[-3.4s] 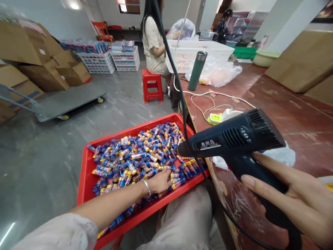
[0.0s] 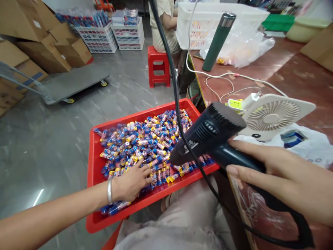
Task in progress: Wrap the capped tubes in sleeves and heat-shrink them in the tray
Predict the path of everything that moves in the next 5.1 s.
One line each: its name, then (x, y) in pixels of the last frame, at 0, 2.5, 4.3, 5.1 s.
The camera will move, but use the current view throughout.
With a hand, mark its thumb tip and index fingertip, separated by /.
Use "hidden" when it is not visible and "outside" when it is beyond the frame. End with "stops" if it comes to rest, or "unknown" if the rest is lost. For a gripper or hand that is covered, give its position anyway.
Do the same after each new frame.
black heat gun: (211, 135) (242, 128) hidden hidden
left hand: (144, 191)/(150, 183) (158, 180)/(160, 181) (221, 173)/(222, 167) (201, 187)/(188, 176)
right hand: (229, 164)/(219, 150) (281, 170)/(256, 150) unknown

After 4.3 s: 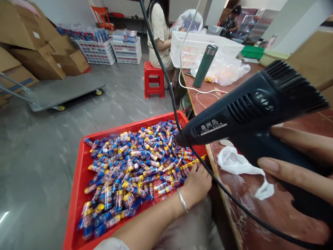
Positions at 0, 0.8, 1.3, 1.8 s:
left hand: (211, 184)/(213, 178) (194, 199)/(181, 188) (154, 221)/(160, 199) (130, 218)/(137, 215)

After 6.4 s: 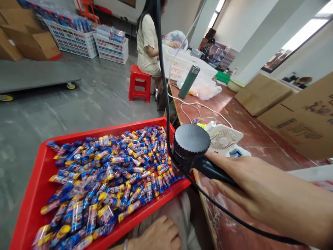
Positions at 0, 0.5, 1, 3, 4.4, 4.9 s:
black heat gun: (191, 149) (198, 143) (205, 145) hidden (188, 143) (192, 150)
left hand: (179, 246)/(173, 242) (164, 201)/(166, 203) (168, 189)/(166, 189) (185, 174)/(186, 171) (139, 219)/(151, 215) unknown
right hand: (213, 175)/(198, 162) (215, 173)/(203, 162) (220, 170)/(208, 159) unknown

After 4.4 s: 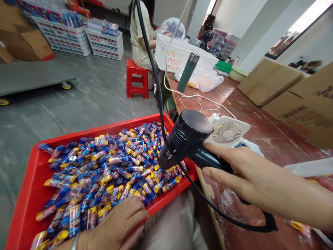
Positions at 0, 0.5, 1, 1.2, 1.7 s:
black heat gun: (188, 139) (193, 147) (187, 143) (185, 138) (194, 129)
right hand: (207, 167)/(197, 157) (221, 173)/(205, 165) (207, 164)/(202, 158) (204, 160)/(200, 157) (212, 154)/(204, 145)

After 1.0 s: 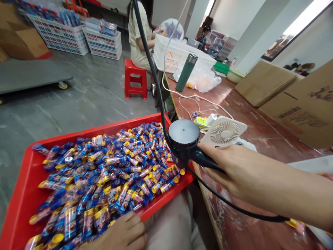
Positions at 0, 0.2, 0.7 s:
black heat gun: (185, 142) (183, 138) (192, 129)
right hand: (205, 164)/(199, 158) (202, 160)/(198, 156) (210, 153)/(201, 144)

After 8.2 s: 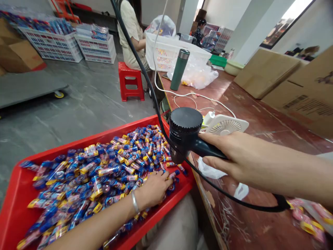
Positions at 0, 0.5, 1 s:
black heat gun: (186, 133) (178, 143) (185, 136)
left hand: (166, 189)/(173, 181) (144, 194)/(156, 183) (163, 195)/(174, 188)
right hand: (206, 155)/(199, 145) (198, 166)/(194, 159) (206, 163)/(197, 148)

